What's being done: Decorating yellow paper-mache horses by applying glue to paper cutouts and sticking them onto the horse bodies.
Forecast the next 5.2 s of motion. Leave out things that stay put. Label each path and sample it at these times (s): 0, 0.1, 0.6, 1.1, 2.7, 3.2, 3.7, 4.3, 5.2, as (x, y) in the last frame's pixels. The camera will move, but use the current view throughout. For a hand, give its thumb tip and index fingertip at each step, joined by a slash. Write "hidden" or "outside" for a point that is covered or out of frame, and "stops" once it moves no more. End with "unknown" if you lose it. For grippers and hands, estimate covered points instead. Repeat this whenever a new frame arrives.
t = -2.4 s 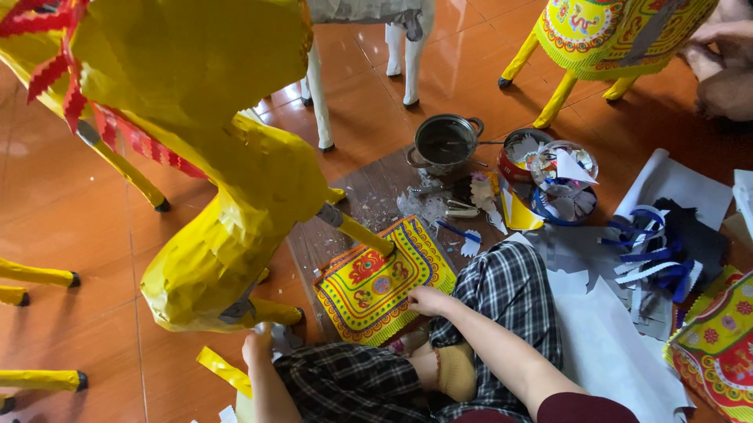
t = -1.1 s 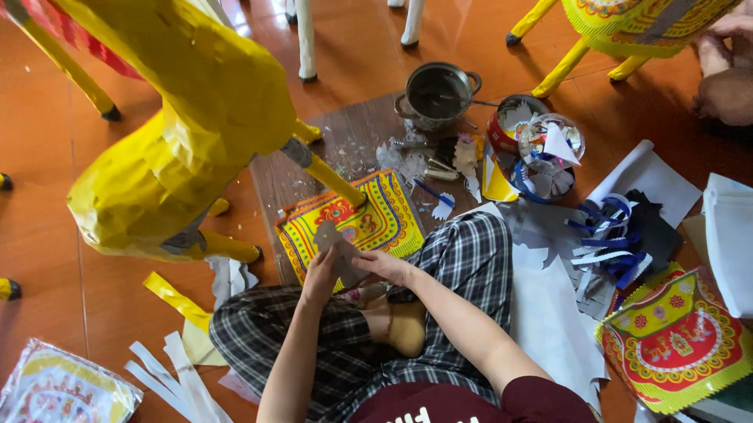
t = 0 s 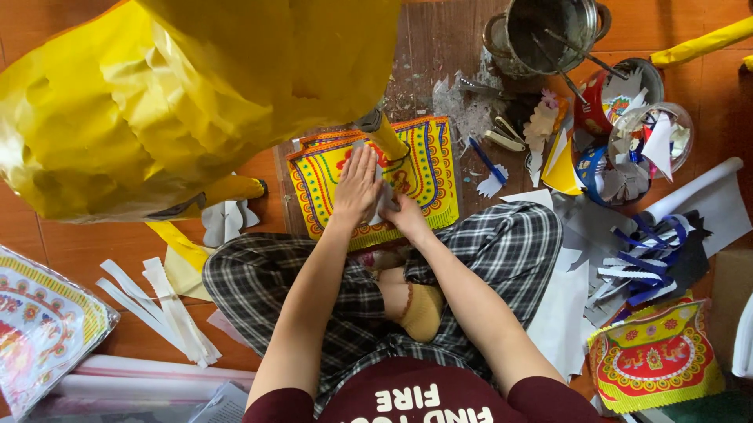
grey scalloped paper cutout: (379, 200) (379, 203) (385, 207) (378, 202) (364, 188) (355, 296) (340, 304) (278, 247) (259, 192)
yellow patterned fringed paper saddle cloth: (376, 182) (376, 182) (376, 182) (381, 197) (371, 202) (359, 305) (334, 328) (272, 265) (251, 209)
left hand: (385, 177)/(375, 151) (386, 182)/(376, 154) (385, 189)/(381, 157) (338, 221)/(308, 194) (352, 216)/(357, 204) (289, 279)/(286, 259) (256, 320)/(272, 301) (78, 297)/(88, 286) (70, 221)/(64, 225)
right hand: (376, 211)/(385, 201) (382, 211)/(390, 196) (374, 265)/(379, 247) (366, 254)/(376, 252) (389, 249)/(391, 245) (327, 387)/(293, 371) (337, 294)/(310, 273) (384, 218)/(383, 215) (359, 140)/(369, 159)

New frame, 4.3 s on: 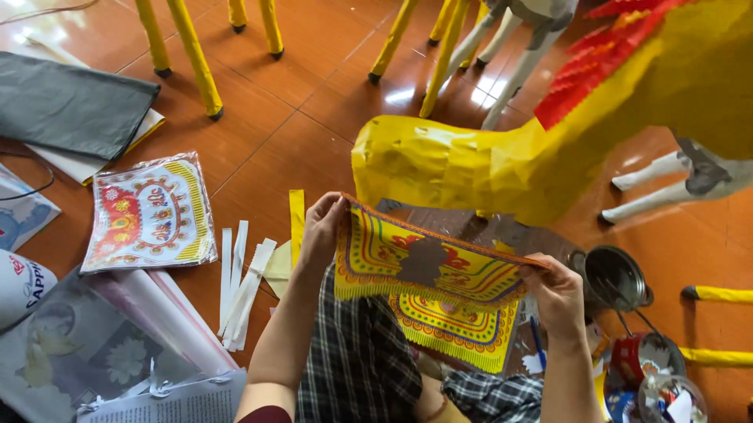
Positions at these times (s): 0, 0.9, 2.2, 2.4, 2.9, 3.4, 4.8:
yellow paper-mache horse with red mane: (471, 170) (471, 170) (471, 170) (471, 170) (471, 170) (454, 181) (449, 158)
grey scalloped paper cutout: (424, 261) (440, 224) (439, 212) stops
yellow patterned fringed paper saddle cloth: (429, 261) (445, 224) (447, 219) (447, 219) (449, 223) (437, 238) (440, 203)
slit yellow paper strip with white back: (249, 288) (249, 288) (249, 288) (249, 288) (249, 288) (249, 288) (228, 290)
left hand: (345, 201)/(352, 200) (363, 172)/(356, 172) (465, 158)/(450, 134) (464, 157)/(449, 135) (440, 148)/(436, 114) (388, 222)/(367, 196) (267, 237)/(260, 240)
right hand: (519, 272)/(520, 269) (547, 215)/(546, 227) (531, 203)/(607, 161) (542, 205)/(605, 156) (619, 195)/(619, 186) (430, 203)/(437, 157) (504, 337)/(498, 340)

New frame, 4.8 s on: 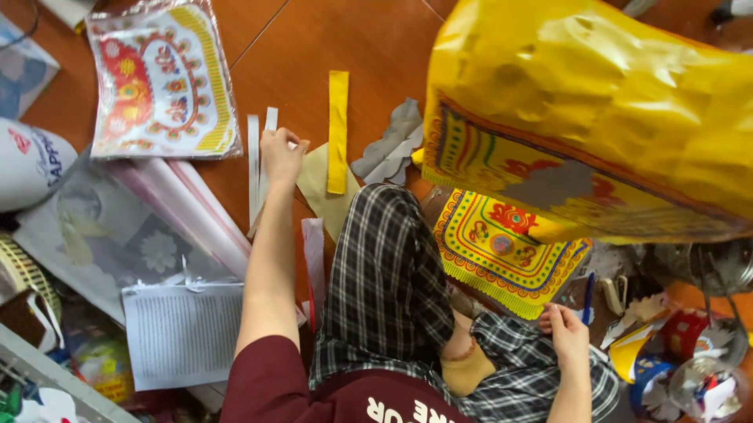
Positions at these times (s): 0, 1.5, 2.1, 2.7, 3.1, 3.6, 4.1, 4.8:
yellow paper-mache horse with red mane: (588, 118) (588, 118) (588, 118) (588, 118) (588, 118) (589, 93) (651, 200) (743, 244)
slit yellow paper strip with white back: (261, 194) hidden (581, 290) (536, 267) (443, 226) (347, 193) (479, 175) outside
thin glue brush stick: hidden outside outside outside (735, 294) (714, 291) hidden hidden
right hand: (554, 306)/(545, 304) (661, 298)/(669, 292) (579, 352)/(586, 334) (640, 334)/(653, 314) (664, 281)/(674, 277) (419, 150)/(432, 146) (460, 243)/(465, 222) (509, 291)/(517, 265)

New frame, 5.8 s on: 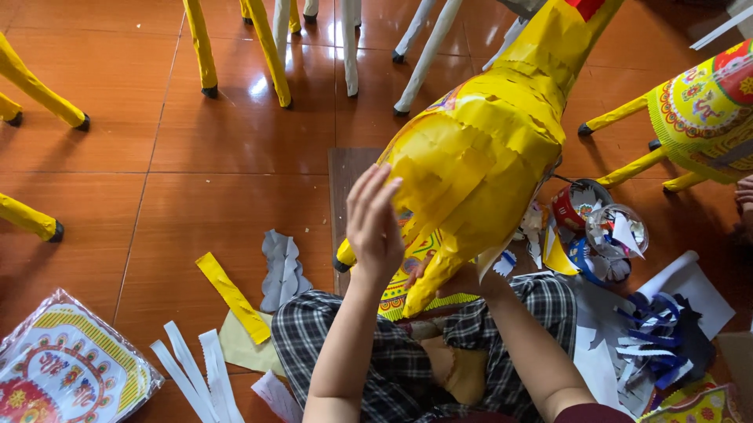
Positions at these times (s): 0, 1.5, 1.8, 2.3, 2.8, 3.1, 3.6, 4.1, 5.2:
yellow paper-mache horse with red mane: (471, 170) (416, 172) (412, 179) (340, 139) (320, 151) (305, 136) (323, 137) stops
pink ornate paper cutout with white back: hidden hidden hidden hidden hidden hidden (579, 324) (560, 327) (449, 279)
left hand: (390, 201)/(403, 178) (394, 303)/(373, 278) (381, 290)/(364, 267) (318, 246)/(311, 243) (321, 241)/(309, 239) (324, 241)/(303, 237) (372, 273)/(369, 265) (362, 279)/(358, 273) (428, 296)/(417, 251)
right hand: (424, 302)/(407, 272) (445, 269)/(441, 261) (458, 232)/(456, 221) (422, 211)/(425, 207) (436, 233)/(445, 208) (541, 270)/(541, 261) (623, 361)/(617, 364) (562, 329)/(583, 325) (480, 271)/(477, 269)

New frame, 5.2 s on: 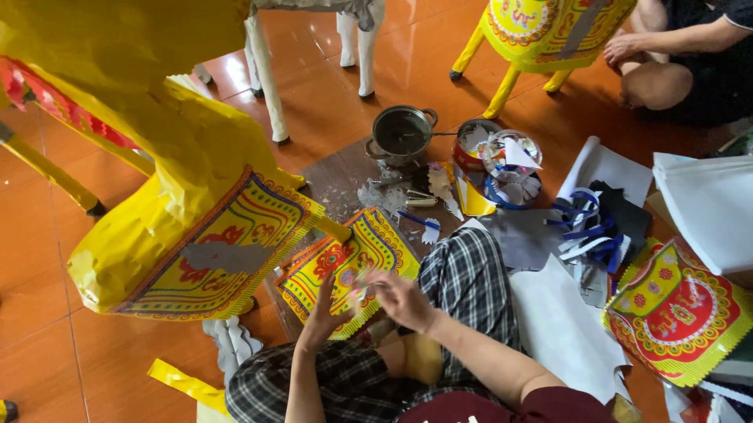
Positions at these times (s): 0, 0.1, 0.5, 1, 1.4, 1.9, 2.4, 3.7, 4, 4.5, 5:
thin glue brush stick: hidden hidden (394, 140) (397, 155) (398, 181) (354, 277) (296, 279) (357, 285) (319, 264) (342, 250) (302, 262)
pink ornate paper cutout with white back: (359, 294) (353, 293) (346, 281) (352, 287) (343, 291) (327, 274) (320, 273) (317, 271) (324, 271) stops
left hand: (355, 313)/(332, 274) (352, 314)/(340, 286) (337, 299)/(338, 303) (334, 307)/(332, 311) (333, 312)/(335, 308) (324, 295)/(323, 290) (326, 290)/(324, 286) (314, 286)/(316, 293) (320, 289)/(321, 299) stops
right hand: (374, 279)/(370, 279) (362, 277)/(362, 278) (387, 170)/(390, 169) (405, 177)/(405, 164) (405, 179)/(395, 180) (388, 289)/(382, 290) (326, 286)/(315, 278) (385, 289)/(369, 279) (350, 279)/(334, 269) (368, 268)/(352, 256) (326, 270)/(320, 268)

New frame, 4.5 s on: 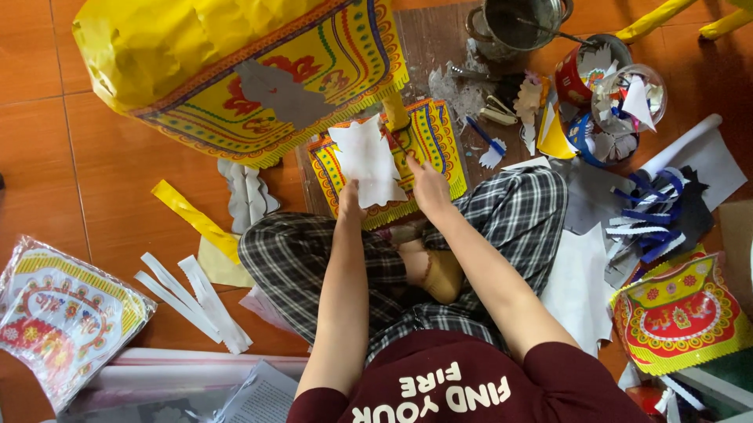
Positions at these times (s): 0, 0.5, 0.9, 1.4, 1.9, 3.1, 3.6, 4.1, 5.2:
thin glue brush stick: (400, 146) (354, 143) (383, 186) (393, 179) (555, 51) hidden hidden hidden hidden
pink ornate paper cutout with white back: (367, 161) (364, 158) (360, 160) (366, 158) (367, 172) (197, 113) (196, 21) (187, 29) (176, 44)
left hand: (355, 176)/(355, 184) (351, 174)/(352, 185) (345, 167)/(349, 178) (361, 178)/(359, 182) (364, 192)/(366, 182) (93, 103)/(41, 85) (140, 22)/outside (186, 69)/(131, 15) (231, 106)/(118, 10)
right hand: (422, 177)/(408, 157) (378, 163)/(371, 157) (419, 204)/(409, 196) (432, 196)/(423, 191) (550, 83)/(549, 84) (226, 50)/(232, 26) (236, 3)/outside (231, 1)/outside (161, 38)/outside

